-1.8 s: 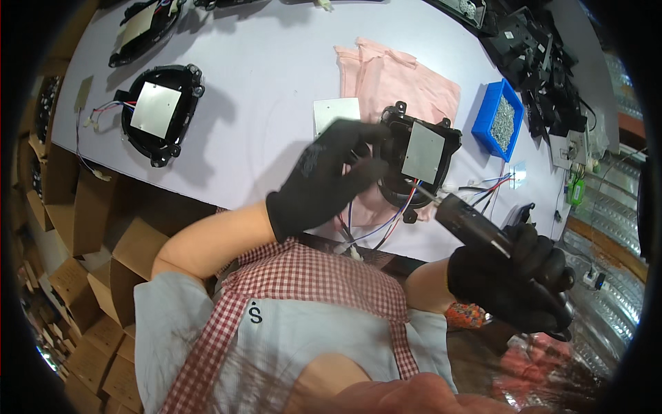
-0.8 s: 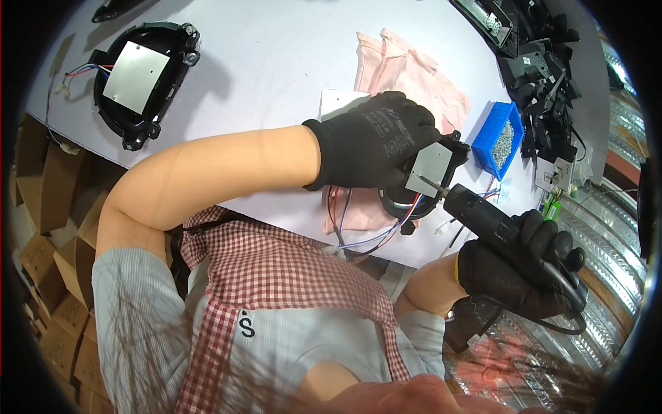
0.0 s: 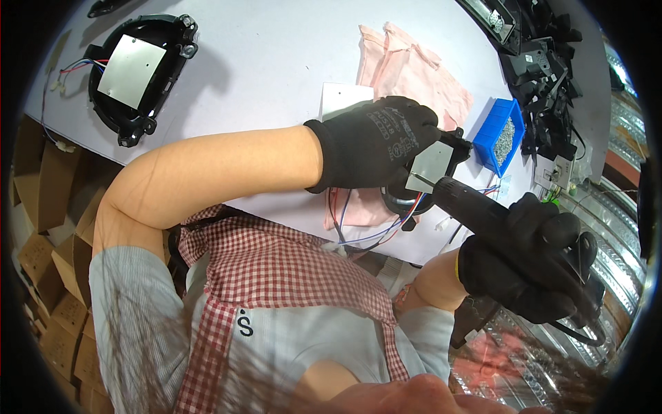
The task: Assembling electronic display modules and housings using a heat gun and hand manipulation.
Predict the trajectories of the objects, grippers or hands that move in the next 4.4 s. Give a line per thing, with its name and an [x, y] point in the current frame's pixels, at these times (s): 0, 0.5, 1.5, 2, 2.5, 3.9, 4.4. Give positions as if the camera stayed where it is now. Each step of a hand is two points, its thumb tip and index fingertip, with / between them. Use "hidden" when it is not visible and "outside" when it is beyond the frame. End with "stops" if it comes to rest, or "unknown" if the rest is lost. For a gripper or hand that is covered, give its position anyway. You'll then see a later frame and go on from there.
black corded electric screwdriver: [507, 236] [505, 237] [457, 298] [454, 297] [491, 270] [484, 271] [469, 261]
black lamp housing with metal plate: [424, 173] [422, 172] [403, 161] [488, 247] [493, 243] hidden hidden
black lamp housing with lens: hidden hidden outside outside outside outside [433, 135]
square LED board with wires: hidden hidden outside outside outside outside [433, 117]
left hand: [412, 171]/[427, 143] [400, 169]/[439, 134] [409, 133]/[419, 121] [510, 242]/[513, 228] [493, 261]/[501, 247] outside [476, 95]/[482, 92]
right hand: [554, 330]/[591, 245] [545, 302]/[578, 229] [489, 297]/[490, 272] [474, 297]/[472, 276] [508, 266]/[512, 258] [520, 258]/[514, 230] [504, 252]/[493, 220]

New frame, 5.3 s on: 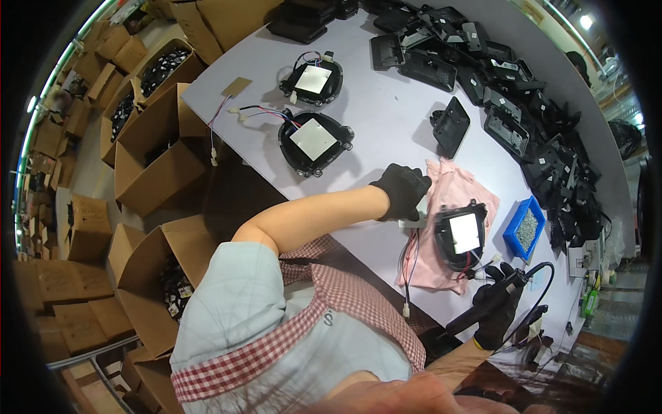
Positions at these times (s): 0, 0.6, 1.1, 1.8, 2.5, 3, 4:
black corded electric screwdriver: [486, 305] [483, 296] [491, 294] [522, 291] [525, 285] [523, 279] [523, 263]
black lamp housing with lens: [460, 236] [460, 236] [460, 236] [458, 246] [464, 251] stops
square LED board with wires: [413, 212] [251, 101] [237, 92] stops
square LED board with wires: [464, 233] [464, 233] [464, 233] [459, 242] [464, 248] stops
left hand: [413, 216]/[419, 189] [258, 86]/[265, 83] [417, 195]/[432, 167] [442, 229]/[460, 228] [447, 267]/[470, 239] stops
right hand: [520, 286]/[506, 264] [501, 269]/[494, 256] [525, 280]/[515, 259] [569, 299]/[564, 258] [562, 316]/[573, 283] [558, 309]/[569, 276] [550, 292]/[555, 258]

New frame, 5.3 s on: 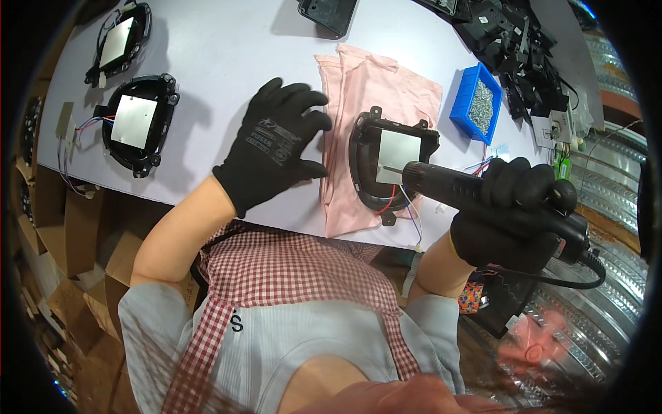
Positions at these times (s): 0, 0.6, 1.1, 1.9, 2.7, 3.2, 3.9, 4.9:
black corded electric screwdriver: [486, 199] [487, 198] [482, 193] [498, 200] [498, 196] [478, 172] [477, 189] [475, 260]
square LED board with wires: [398, 156] [400, 155] [399, 152] [402, 159] [229, 133] [51, 163] [65, 148] [65, 148]
left hand: [318, 166]/[325, 132] [380, 177]/[403, 123] [381, 173]/[402, 125] [383, 179]/[404, 132] [223, 171]/[207, 109] [65, 196]/[49, 132] [333, 207]/[340, 176] [293, 133]/[283, 127]
right hand: [552, 258]/[570, 183] [550, 276]/[573, 194] [552, 259]/[568, 172] [566, 271]/[585, 193] [570, 247]/[571, 178] [554, 204]/[548, 144] [561, 239]/[563, 162] [518, 268]/[514, 241]

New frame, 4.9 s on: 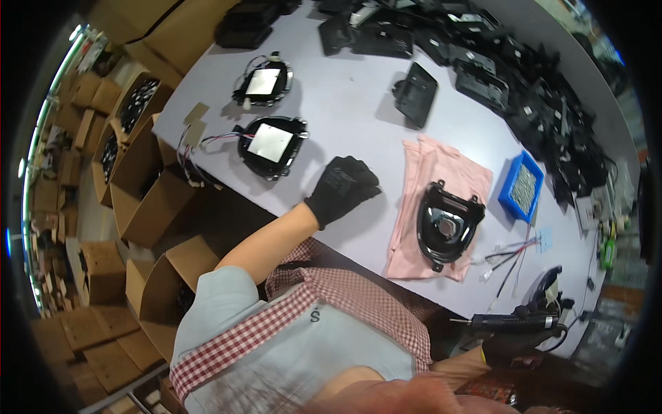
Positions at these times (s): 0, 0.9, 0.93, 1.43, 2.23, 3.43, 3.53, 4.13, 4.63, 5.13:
black corded electric screwdriver: [509, 323] [521, 339] [524, 343] [518, 352] [517, 346] [527, 347] [521, 347] [532, 264] [516, 279] [512, 284]
square LED board with wires: hidden [537, 210] [537, 210] [537, 210] [537, 210] [537, 210] [537, 210] [537, 210] [537, 210] [530, 222]
left hand: [373, 192]/[367, 187] [351, 183]/[355, 174] [349, 182]/[353, 173] [384, 191]/[395, 180] [409, 194]/[426, 177] [405, 192]/[423, 176] [404, 190]/[421, 174] [397, 183]/[417, 167] [437, 189]/[457, 175] [517, 218]/[526, 210]
right hand: [549, 327]/[548, 304] [556, 329]/[557, 319] [557, 329]/[560, 321] [548, 332]/[548, 324] [543, 332]/[544, 324] [557, 333]/[558, 322] [547, 326]/[547, 315] [532, 230]/[534, 228] [522, 246]/[524, 239] [522, 255]/[522, 248]

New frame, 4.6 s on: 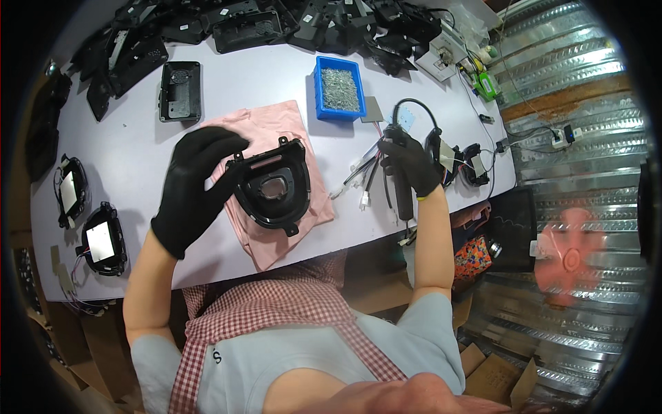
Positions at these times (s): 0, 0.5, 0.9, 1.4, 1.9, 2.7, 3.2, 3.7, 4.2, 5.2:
black corded electric screwdriver: [399, 176] [399, 184] [404, 181] [412, 187] [383, 214] [338, 239] [355, 221] [375, 210] [340, 224] [403, 200]
square LED board with wires: [371, 110] [376, 120] [379, 127] [360, 60] [269, 195] [272, 186] [275, 173] stops
left hand: [235, 169]/[242, 143] [364, 122]/[371, 108] [372, 133]/[381, 112] [317, 73]/[343, 61] [247, 208]/[244, 205] [294, 178]/[308, 154] [193, 217]/[182, 205] [183, 215]/[177, 210] [243, 237]/[239, 219] [260, 203]/[278, 145]
right hand: [382, 145]/[382, 136] [388, 153]/[385, 145] [401, 147]/[395, 139] [408, 152]/[404, 146] [374, 195]/[352, 161] [324, 247]/[298, 202] [376, 170]/[349, 149] [430, 184]/[408, 131] [445, 241]/[428, 191] [485, 222]/[479, 191]

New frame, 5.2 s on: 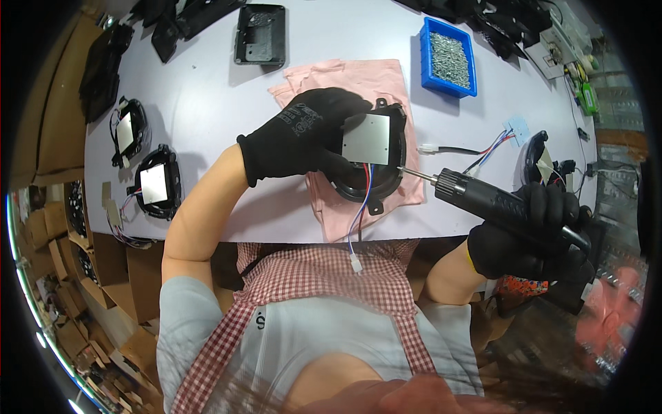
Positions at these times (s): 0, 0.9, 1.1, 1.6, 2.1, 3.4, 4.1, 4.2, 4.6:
black corded electric screwdriver: [505, 210] [503, 171] [505, 165] [498, 156] [496, 157] [383, 22] [373, 26] [368, 46] [261, 51]
black lamp housing with lens: [365, 155] [369, 153] [369, 152] [368, 150] [367, 150] [344, 173] [330, 180] [324, 181] [323, 179]
square LED board with wires: [366, 139] [366, 147] [366, 147] [365, 146] [364, 145] [334, 153] hidden hidden hidden
left hand: [343, 168]/[374, 106] [346, 180]/[353, 124] [347, 179]/[351, 125] [341, 176]/[353, 124] [348, 178]/[350, 124] [323, 161]/[326, 138] [317, 163]/[315, 141] [310, 161]/[308, 138] [311, 159]/[311, 129]
right hand: [576, 268]/[582, 231] [586, 228]/[587, 139] [583, 217]/[583, 126] [581, 182]/[561, 93] [564, 163]/[527, 70] [337, 77]/[334, 3] [359, 77]/[344, 37] [367, 100]/[333, 52] [269, 66]/[254, 29]

